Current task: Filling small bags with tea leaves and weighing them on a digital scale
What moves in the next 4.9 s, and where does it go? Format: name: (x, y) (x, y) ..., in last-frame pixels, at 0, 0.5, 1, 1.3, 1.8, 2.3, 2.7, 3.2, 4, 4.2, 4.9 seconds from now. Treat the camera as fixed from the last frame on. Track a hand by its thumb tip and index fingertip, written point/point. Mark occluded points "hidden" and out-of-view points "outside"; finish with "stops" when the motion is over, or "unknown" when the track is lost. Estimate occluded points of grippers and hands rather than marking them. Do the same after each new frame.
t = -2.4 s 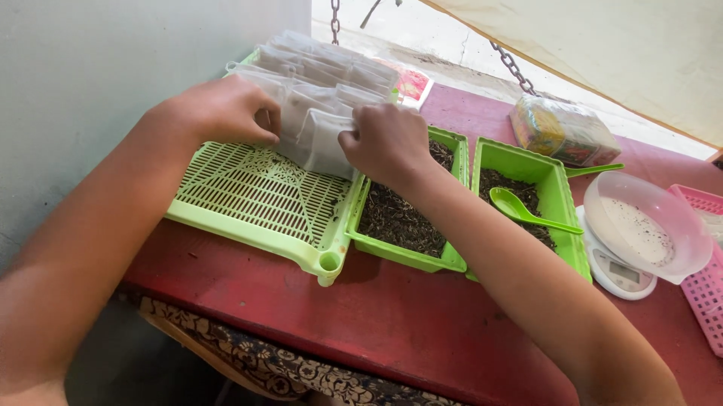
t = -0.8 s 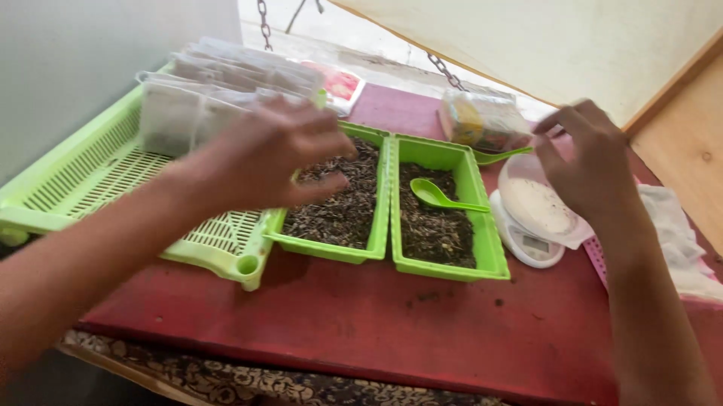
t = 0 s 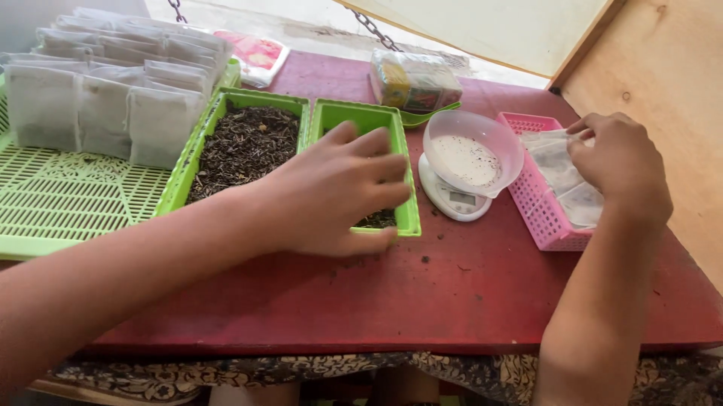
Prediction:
white drawstring tea bag: (556, 158) (555, 161) (561, 143) (554, 108) (411, 85) (350, 122) (350, 128) (353, 122) (358, 132) (362, 136) (353, 123)
left hand: (398, 237)/(388, 199) (549, 144)/(539, 124) (560, 116)/(556, 125) (549, 90)/(528, 91) (406, 94)/(395, 95) (353, 140)/(342, 138) (354, 144)/(345, 139) (337, 145)/(354, 75) (359, 166)/(378, 96) (367, 170)/(389, 105) (348, 148)/(367, 101)
right hand: (575, 141)/(568, 138) (570, 148)/(563, 141) (595, 127)/(583, 118) (594, 87)/(602, 46) (465, 94)/(447, 88) (380, 143)/(360, 131) (366, 140)/(356, 136) (375, 132)/(378, 127) (372, 140)/(374, 131) (369, 146)/(366, 127) (388, 126)/(383, 118)

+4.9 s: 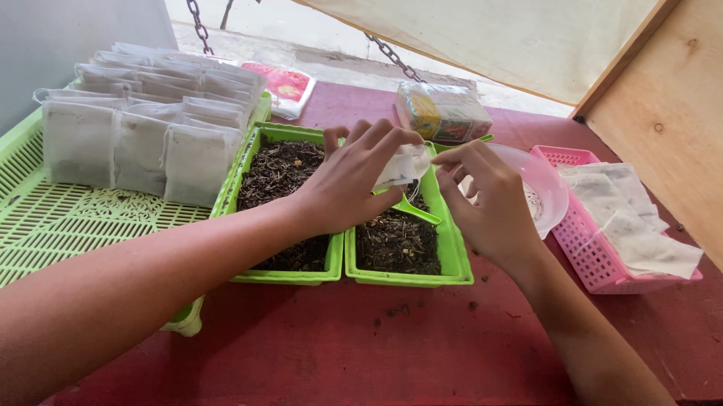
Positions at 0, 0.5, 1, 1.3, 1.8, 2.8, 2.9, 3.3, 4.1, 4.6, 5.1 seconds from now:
white drawstring tea bag: (404, 166) (410, 179) (413, 182) (411, 182) (408, 175) (388, 160) (386, 160) (385, 157) (372, 149) stops
green plastic spoon: (411, 209) (411, 209) (411, 209) (411, 209) (411, 209) (415, 188) (416, 186) (421, 162) (424, 191) (407, 225) (410, 206)
left hand: (396, 190)/(419, 143) (397, 194)/(422, 157) (405, 207)/(426, 156) (400, 208)/(414, 163) (398, 199)/(411, 151) (384, 184)/(394, 142) (384, 185)/(390, 140) (378, 182)/(387, 141) (377, 169)/(367, 135) stops
right hand: (440, 169)/(436, 161) (423, 186)/(418, 183) (419, 188)/(411, 179) (414, 196)/(412, 179) (434, 183)/(435, 175) (423, 201)/(428, 189) (425, 196)/(428, 189) (442, 168)/(437, 177) (462, 164)/(474, 167) (434, 198)/(445, 193) (439, 189)/(438, 190)

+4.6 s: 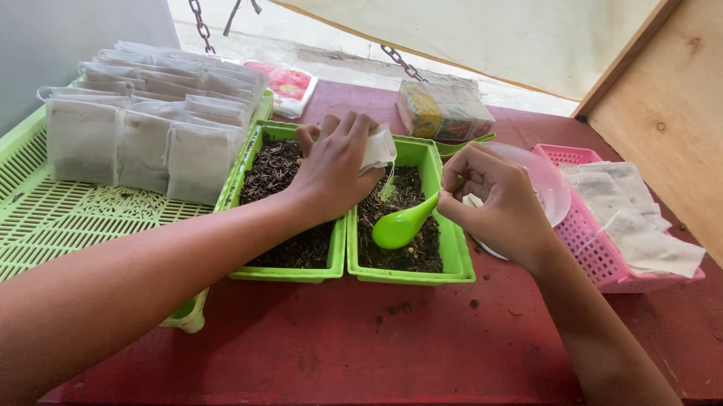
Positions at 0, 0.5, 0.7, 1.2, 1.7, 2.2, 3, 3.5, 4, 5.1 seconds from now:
green plastic spoon: (410, 222) (412, 204) (414, 202) (413, 225) (410, 204) (428, 234) (422, 206) (417, 212) (412, 203) (413, 195)
right hand: (437, 196)/(448, 191) (443, 186)/(441, 187) (449, 180)/(451, 180) (446, 195)/(444, 191) (443, 184)/(429, 187) (457, 194)/(440, 203) (447, 179)/(435, 187) (439, 186)/(429, 193) (426, 195)/(418, 182) (427, 206)/(438, 204)

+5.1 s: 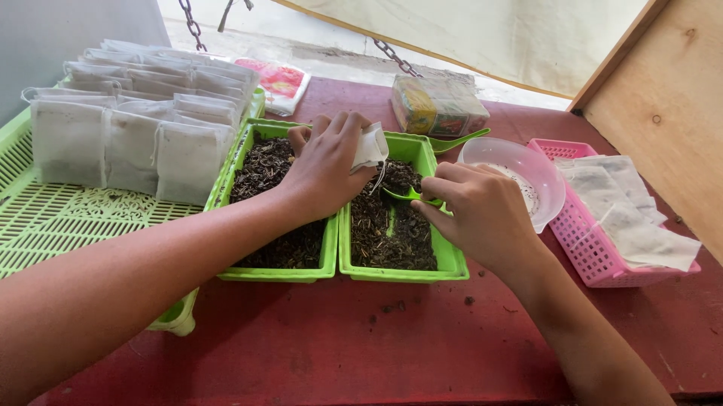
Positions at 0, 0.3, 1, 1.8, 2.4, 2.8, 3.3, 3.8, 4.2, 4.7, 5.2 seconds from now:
white drawstring tea bag: (371, 147) (371, 147) (371, 147) (372, 148) (373, 150) (374, 152) (373, 152) (374, 152) (372, 151) (373, 154) (376, 162)
green plastic spoon: (407, 193) (407, 191) (408, 175) (403, 180) (408, 202) (408, 212) (415, 206) (417, 200) (418, 201) (424, 186) (432, 177)
left hand: (371, 169)/(367, 131) (370, 170)/(366, 132) (369, 169)/(367, 133) (374, 174)/(368, 134) (373, 173)/(372, 135) (372, 172)/(372, 136) (372, 174)/(372, 136) (372, 177)/(371, 138) (372, 176)/(372, 132) (375, 178)/(376, 141) (379, 181)/(384, 147)
right hand: (421, 204)/(432, 202) (422, 200)/(430, 197) (439, 173)/(440, 184) (430, 173)/(426, 177) (440, 180)/(423, 176) (426, 174)/(412, 167) (456, 158)/(437, 156) (465, 155)/(444, 153) (463, 160)/(441, 157) (482, 145)/(463, 142) (491, 136)/(472, 131)

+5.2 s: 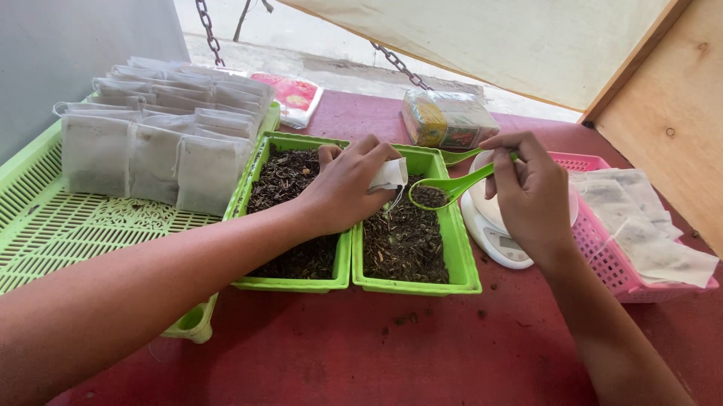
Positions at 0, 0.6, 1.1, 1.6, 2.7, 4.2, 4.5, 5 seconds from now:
white drawstring tea bag: (389, 175) (401, 188) (392, 177) (397, 177) (384, 174) (420, 151) (422, 157) (413, 155)
green plastic spoon: (444, 189) (443, 180) (433, 167) (421, 184) (414, 220) stops
left hand: (391, 193)/(397, 160) (412, 212)/(412, 176) (401, 199)/(400, 172) (421, 198)/(420, 172) (389, 145)/(406, 172) (421, 184)/(421, 182) (422, 184)/(421, 175) (425, 189)/(414, 191)
right hand: (502, 151)/(484, 145) (505, 148)/(494, 139) (463, 165)/(476, 149) (437, 194)/(442, 208) (425, 208)/(433, 208) (432, 188)/(439, 199) (423, 192)/(435, 200) (427, 197)/(439, 207)

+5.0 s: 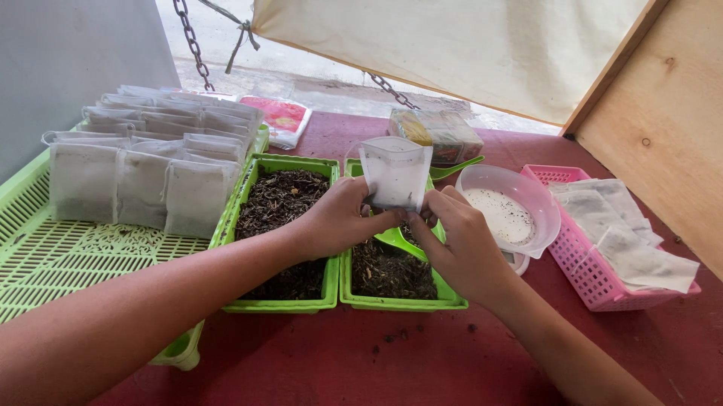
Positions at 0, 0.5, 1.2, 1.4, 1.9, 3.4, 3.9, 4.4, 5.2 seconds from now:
white drawstring tea bag: (395, 175) (405, 182) (403, 177) (405, 175) (402, 182) (408, 189) (409, 195) (399, 199) (408, 194)
left hand: (408, 207)/(398, 209) (409, 209)/(396, 211) (406, 200)/(407, 199) (401, 203)/(400, 202) (409, 203)/(411, 201) (410, 213)/(407, 196) (417, 216)/(414, 196) (413, 223)/(406, 204) (397, 196)/(404, 199)
right hand: (411, 214)/(423, 224) (406, 214)/(419, 226) (409, 212)/(420, 218) (413, 212)/(422, 217) (414, 210)/(421, 214) (431, 201)/(430, 205) (418, 199)/(424, 200) (410, 204)/(422, 207) (433, 199)/(428, 201)

